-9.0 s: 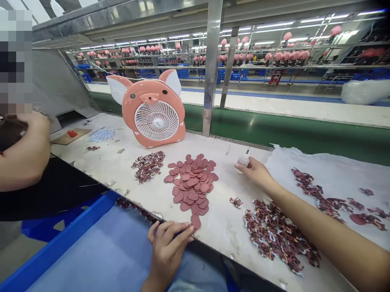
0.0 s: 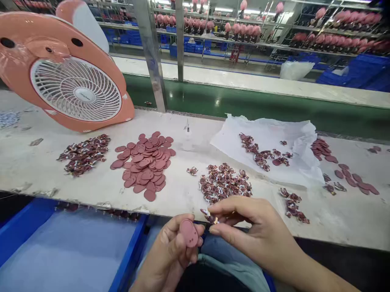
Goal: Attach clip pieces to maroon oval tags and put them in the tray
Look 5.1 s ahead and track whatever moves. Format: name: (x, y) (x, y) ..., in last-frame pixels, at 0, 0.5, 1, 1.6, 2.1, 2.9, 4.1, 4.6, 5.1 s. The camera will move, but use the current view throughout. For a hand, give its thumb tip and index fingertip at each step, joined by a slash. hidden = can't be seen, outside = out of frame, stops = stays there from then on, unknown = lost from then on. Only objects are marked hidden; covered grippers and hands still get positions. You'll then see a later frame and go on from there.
maroon oval tag: (189, 233) (195, 237) (199, 238) (198, 234) (200, 233) (196, 239) (196, 238) (192, 235) (184, 231)
maroon and white clip piece: (210, 217) (211, 224) (204, 231) (202, 231) (204, 231) (201, 239) (201, 240) (196, 236) (187, 231)
left hand: (185, 231)/(192, 219) (190, 236)/(199, 229) (191, 235)/(201, 233) (192, 228)/(200, 236) (195, 226)/(201, 238) (191, 235)/(200, 241) (187, 232)/(199, 244) (183, 229)/(196, 235) (172, 224)/(186, 233)
right hand: (211, 229)/(206, 214) (215, 228)/(209, 216) (206, 238)/(198, 228) (208, 238)/(205, 244) (210, 236)/(205, 235) (205, 243)/(201, 243) (207, 245)/(200, 244) (203, 240)/(192, 238) (196, 237)/(187, 227)

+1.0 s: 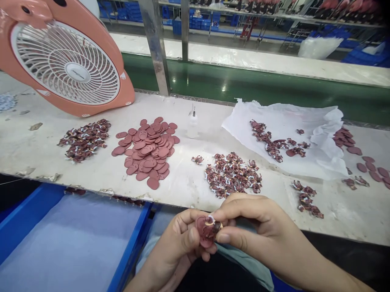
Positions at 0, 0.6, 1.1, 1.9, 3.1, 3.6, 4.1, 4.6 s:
maroon oval tag: (205, 231) (204, 227) (206, 226) (202, 233) (202, 232) (197, 228) (189, 223) (189, 223)
maroon and white clip piece: (211, 226) (209, 225) (211, 225) (208, 234) (208, 236) (203, 230) (192, 225) (191, 225)
left hand: (197, 229)/(207, 226) (198, 221)/(206, 229) (201, 219)/(207, 231) (196, 229)/(206, 233) (193, 226)/(204, 237) (188, 222)/(202, 228) (175, 216)/(191, 225) (177, 218)/(191, 225)
right hand: (214, 234)/(205, 224) (216, 233)/(214, 241) (217, 230)/(213, 230) (212, 239)/(208, 239) (215, 241)/(207, 240) (210, 235)/(198, 234) (203, 234)/(193, 222) (196, 230)/(185, 227)

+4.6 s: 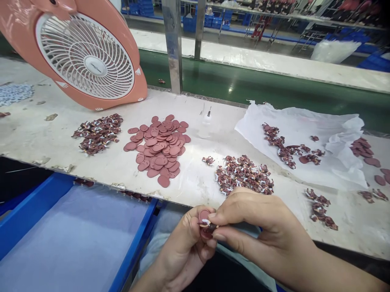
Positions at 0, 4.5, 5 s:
maroon oval tag: (163, 181) (163, 181) (166, 193)
maroon and white clip piece: hidden (242, 89) (234, 105)
right hand: (217, 232)/(209, 229) (244, 92)/(248, 86) (234, 103)/(236, 102)

